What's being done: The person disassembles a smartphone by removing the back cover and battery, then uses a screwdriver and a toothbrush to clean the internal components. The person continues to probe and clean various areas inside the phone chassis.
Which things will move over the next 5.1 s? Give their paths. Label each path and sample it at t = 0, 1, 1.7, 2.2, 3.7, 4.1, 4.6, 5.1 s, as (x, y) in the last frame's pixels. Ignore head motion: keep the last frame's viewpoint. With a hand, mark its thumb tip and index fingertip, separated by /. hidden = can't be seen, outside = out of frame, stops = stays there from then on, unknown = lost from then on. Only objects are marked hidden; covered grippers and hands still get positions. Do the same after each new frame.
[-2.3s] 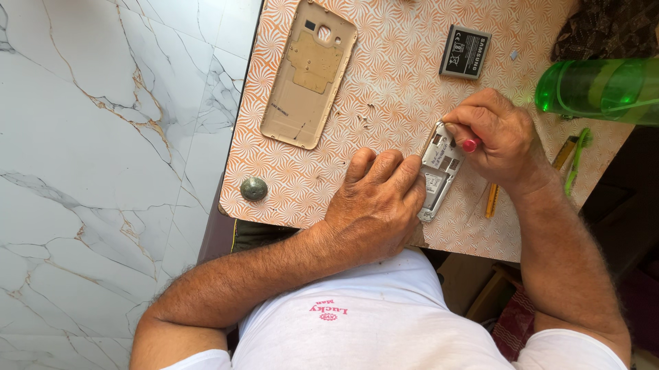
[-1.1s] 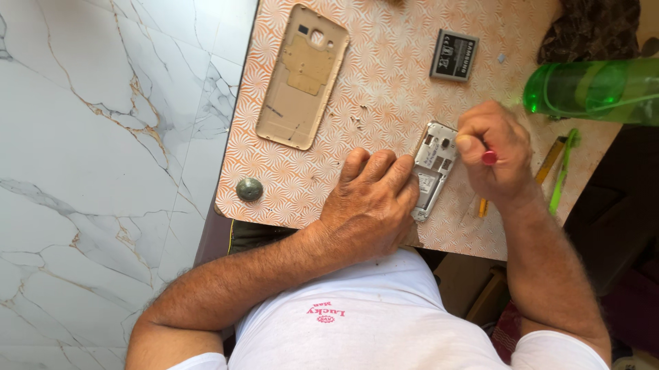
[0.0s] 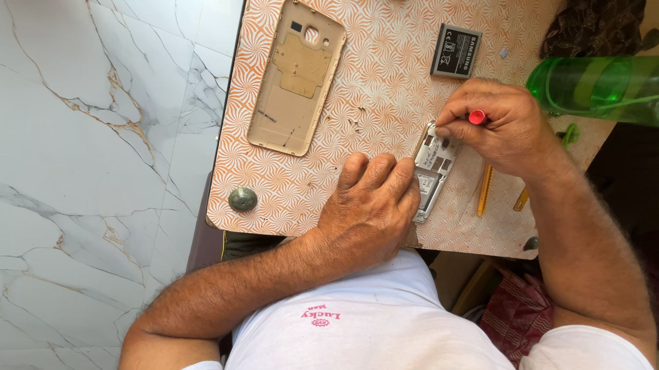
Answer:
small red screwdriver: (475, 118) (455, 123) (463, 113) (481, 122) (489, 155) stops
left hand: (403, 218)/(409, 179) (402, 214)/(407, 177) (402, 218)/(410, 178) (401, 224)/(411, 178) (419, 181)/(438, 123) stops
right hand: (438, 134)/(440, 121) (440, 127)/(436, 118) (434, 130)/(434, 116) (446, 139)/(453, 122) (487, 159)/(498, 152) stops

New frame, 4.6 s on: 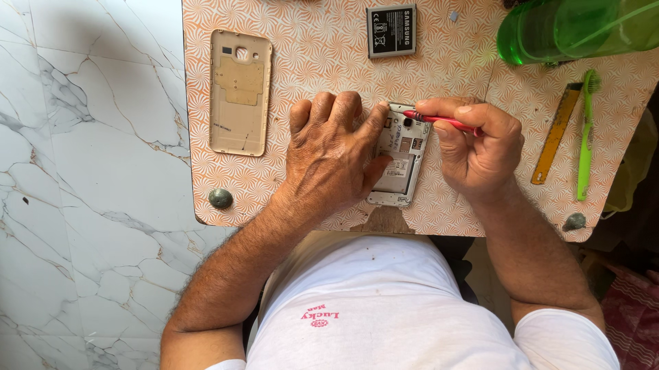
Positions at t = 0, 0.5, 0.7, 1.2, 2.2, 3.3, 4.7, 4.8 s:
small red screwdriver: (441, 120) (441, 119) (440, 119) (440, 118) (415, 111) (407, 113) (417, 113) (414, 112)
left hand: (385, 165)/(384, 103) (385, 165)/(382, 102) (386, 165)/(382, 102) (384, 164)/(380, 103) (387, 200)/(383, 170) (380, 213)/(375, 186) (374, 210)/(372, 196) (374, 210)/(373, 194)
right hand: (439, 128)/(460, 112) (438, 127)/(458, 113) (439, 126)/(457, 113) (438, 125)/(462, 111) (403, 117)/(425, 85) (411, 116)/(414, 84) (412, 122)/(426, 82) (418, 113)/(429, 78)

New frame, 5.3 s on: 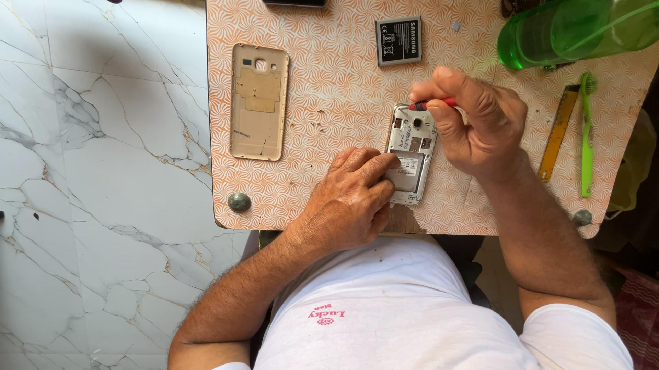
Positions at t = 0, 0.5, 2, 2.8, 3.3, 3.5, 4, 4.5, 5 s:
left hand: (387, 208)/(386, 193) (396, 203)/(394, 179) (397, 202)/(393, 185) (399, 202)/(393, 182) (397, 200)/(390, 183) (397, 201)/(390, 183) stops

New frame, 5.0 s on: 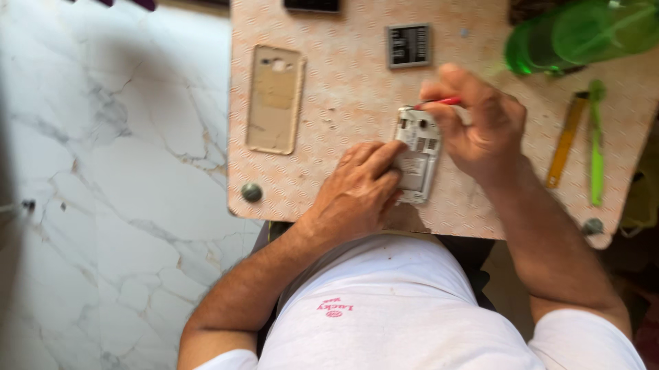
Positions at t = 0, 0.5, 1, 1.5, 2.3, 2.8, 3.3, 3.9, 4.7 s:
small red screwdriver: (436, 103) (421, 101) (344, 111) (394, 93) (411, 153) (405, 154) (455, 140) (441, 137) (435, 137)
right hand: (429, 107)/(448, 73) (413, 108)/(428, 64) (336, 114)/(337, 106) (394, 96)/(400, 93) (405, 149)/(407, 141) (408, 147)/(399, 138) (431, 138)/(431, 138) (440, 143)/(451, 118) (433, 138)/(441, 120)

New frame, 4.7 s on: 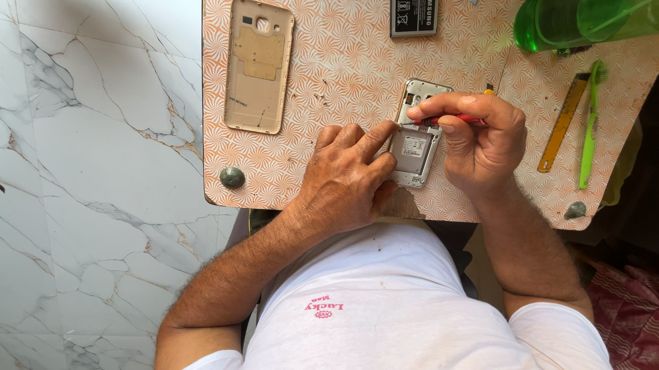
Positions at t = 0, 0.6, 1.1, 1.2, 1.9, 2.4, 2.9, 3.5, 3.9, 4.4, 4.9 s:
small red screwdriver: (445, 121) (431, 124) (432, 127) (429, 129) hidden hidden hidden hidden hidden hidden (429, 120)
right hand: (443, 122)/(452, 101) (424, 136)/(444, 103) (426, 135)/(441, 103) (423, 131)/(441, 99) (431, 146)/(413, 121) (411, 154)/(420, 127) (421, 143)/(427, 114) (412, 160)/(425, 133) (427, 145)/(435, 117) (429, 130)/(436, 112) (422, 122)/(432, 96)

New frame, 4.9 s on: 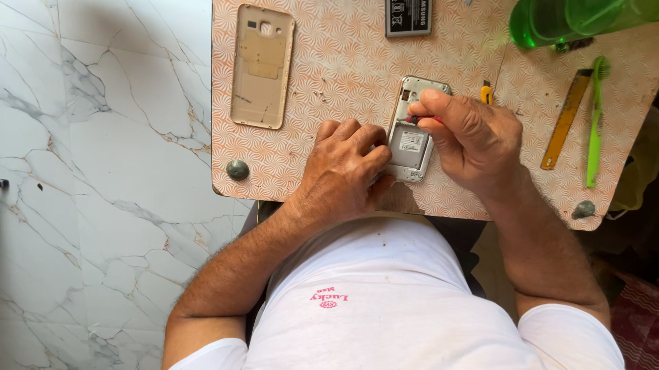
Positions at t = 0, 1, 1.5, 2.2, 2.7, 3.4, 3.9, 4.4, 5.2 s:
small red screwdriver: (424, 119) (428, 115) (429, 116) (407, 119) (424, 117) (340, 87) (380, 73) (449, 147) (444, 146)
right hand: (418, 122)/(425, 95) (420, 115)/(434, 83) (421, 117)/(430, 88) (409, 127)/(422, 99) (418, 116)/(433, 83) (328, 86)/(330, 78) (372, 68)/(380, 65) (433, 139)/(441, 137) (435, 140)/(433, 133)

